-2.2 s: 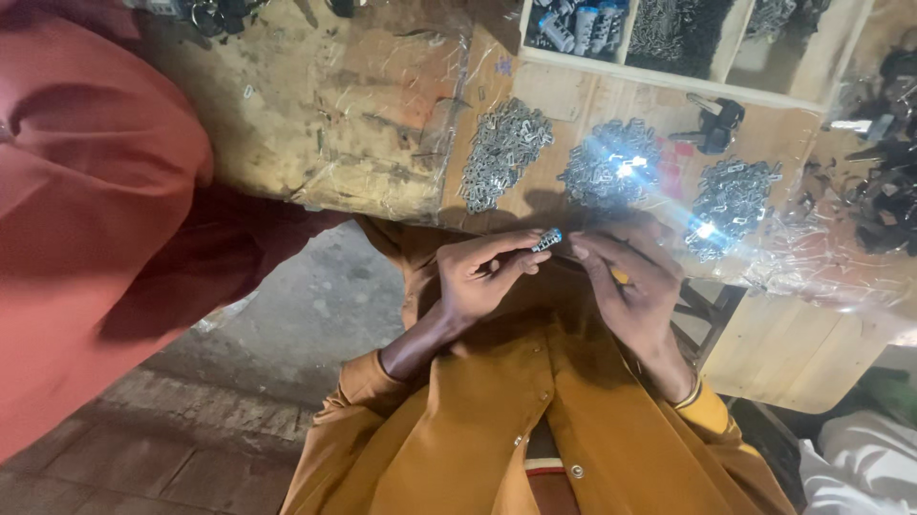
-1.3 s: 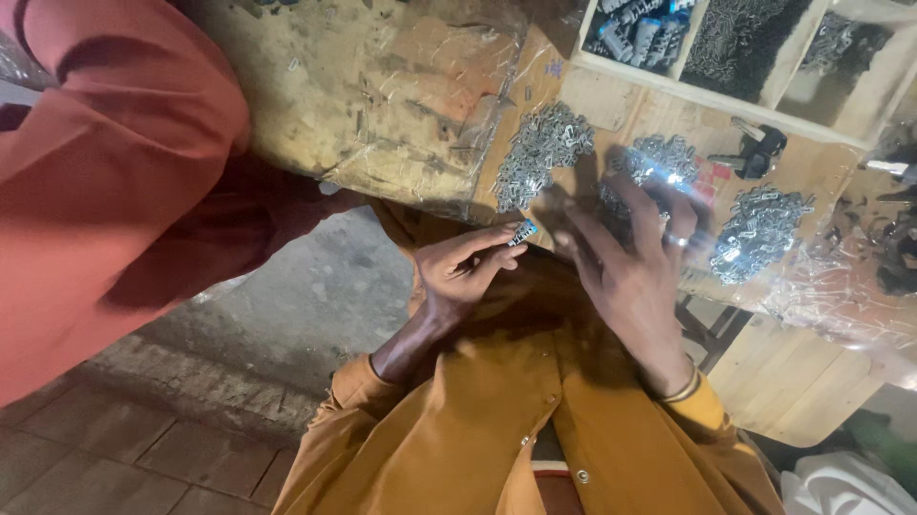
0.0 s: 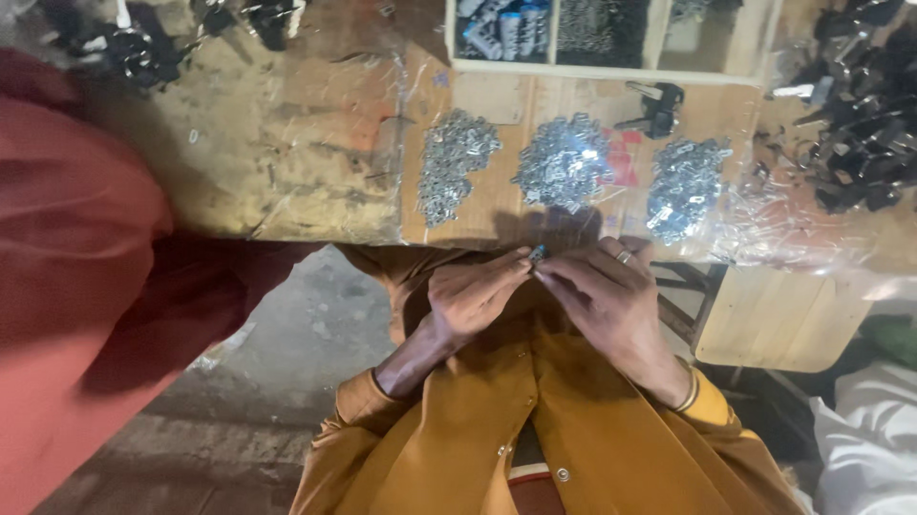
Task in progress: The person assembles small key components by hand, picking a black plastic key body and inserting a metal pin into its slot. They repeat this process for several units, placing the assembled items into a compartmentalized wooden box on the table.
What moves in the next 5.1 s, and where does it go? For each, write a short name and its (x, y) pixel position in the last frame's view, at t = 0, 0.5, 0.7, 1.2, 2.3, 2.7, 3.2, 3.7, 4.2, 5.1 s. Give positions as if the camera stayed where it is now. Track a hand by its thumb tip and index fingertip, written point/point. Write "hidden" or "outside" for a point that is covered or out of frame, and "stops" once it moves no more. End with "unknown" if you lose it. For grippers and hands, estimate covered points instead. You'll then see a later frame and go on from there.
silver lock cylinder with blue cap: (537, 255) (527, 252) (525, 249) (527, 245) (547, 259) (521, 243) (528, 239) (538, 246) (536, 265) (532, 251)
black-headed key set: (658, 109) (658, 109) (658, 109) (658, 109) (658, 109) (658, 109) (658, 109) (658, 109) (666, 109) (591, 243)
left hand: (523, 271)/(523, 260) (516, 267)/(511, 249) (515, 267)/(510, 245) (516, 260)/(511, 242) (531, 270)/(530, 257) (514, 263)/(507, 238) (520, 253)/(515, 235) (524, 265)/(524, 252) (535, 272)/(534, 254) (527, 254)/(527, 239)
right hand: (552, 278)/(555, 266) (608, 264)/(645, 228) (600, 270)/(648, 219) (583, 278)/(587, 273) (565, 269)/(572, 254) (606, 266)/(607, 258) (557, 251)/(559, 244) (542, 264)/(550, 234) (662, 129)/(680, 100) (591, 255)/(593, 233)

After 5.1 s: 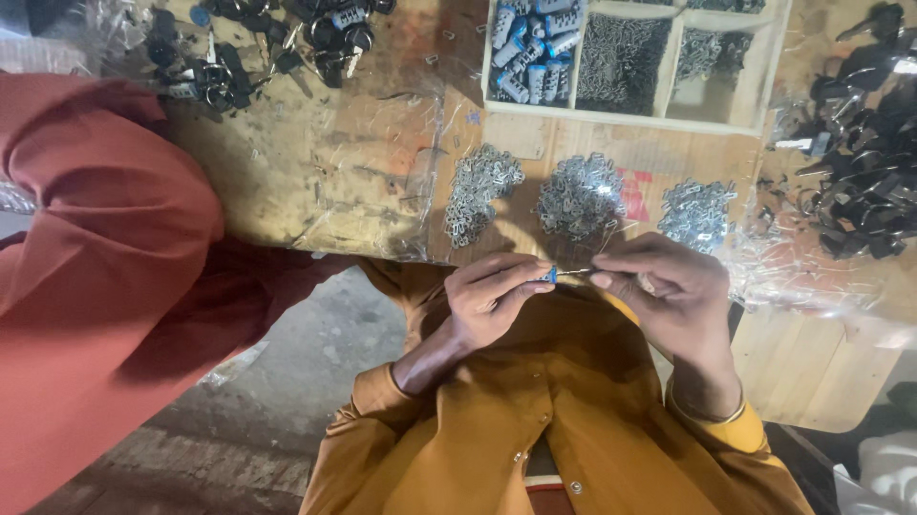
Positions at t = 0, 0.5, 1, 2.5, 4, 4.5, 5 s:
silver lock cylinder with blue cap: (546, 276) (621, 285) hidden hidden hidden hidden hidden
left hand: (541, 279)/(542, 264) (557, 300)/(540, 274) (555, 279)/(543, 260) (580, 14)/outside (602, 55)/(603, 13) (597, 61)/(602, 17) (596, 61)/(597, 25)
right hand: (602, 283)/(604, 262) (666, 274)/(638, 263) unknown

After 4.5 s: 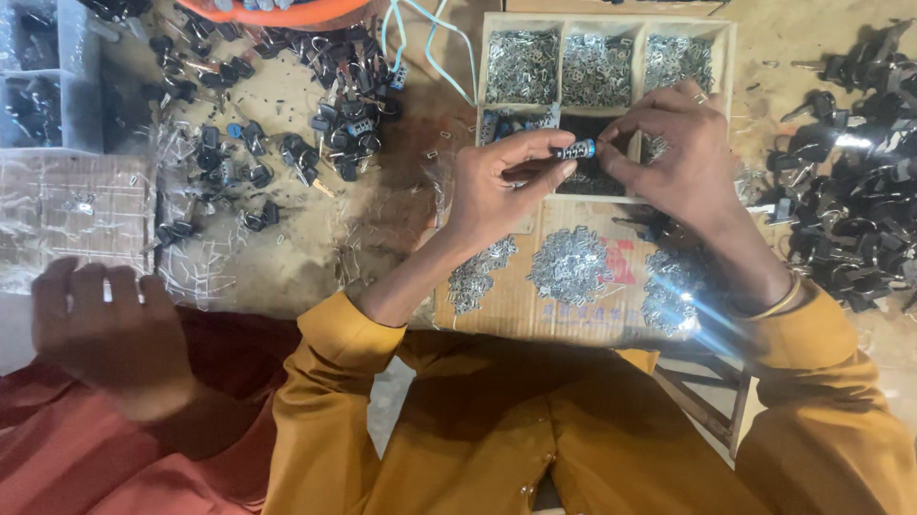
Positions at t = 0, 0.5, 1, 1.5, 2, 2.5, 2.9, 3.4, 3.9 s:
left hand: (568, 168)/(568, 134) (568, 167)/(565, 139) (570, 168)/(563, 147) (569, 170)/(564, 149) (570, 170)/(563, 152) (570, 172)/(565, 151) (569, 170)/(565, 150) (570, 176)/(563, 160) (571, 177)/(564, 159)
right hand: (607, 151)/(617, 135) (601, 145)/(603, 132) (590, 155)/(582, 139) (596, 155)/(591, 139) (589, 159)/(582, 145) (593, 156)/(589, 144) (617, 134)/(626, 124) (589, 170)/(580, 154) (588, 171)/(576, 159)

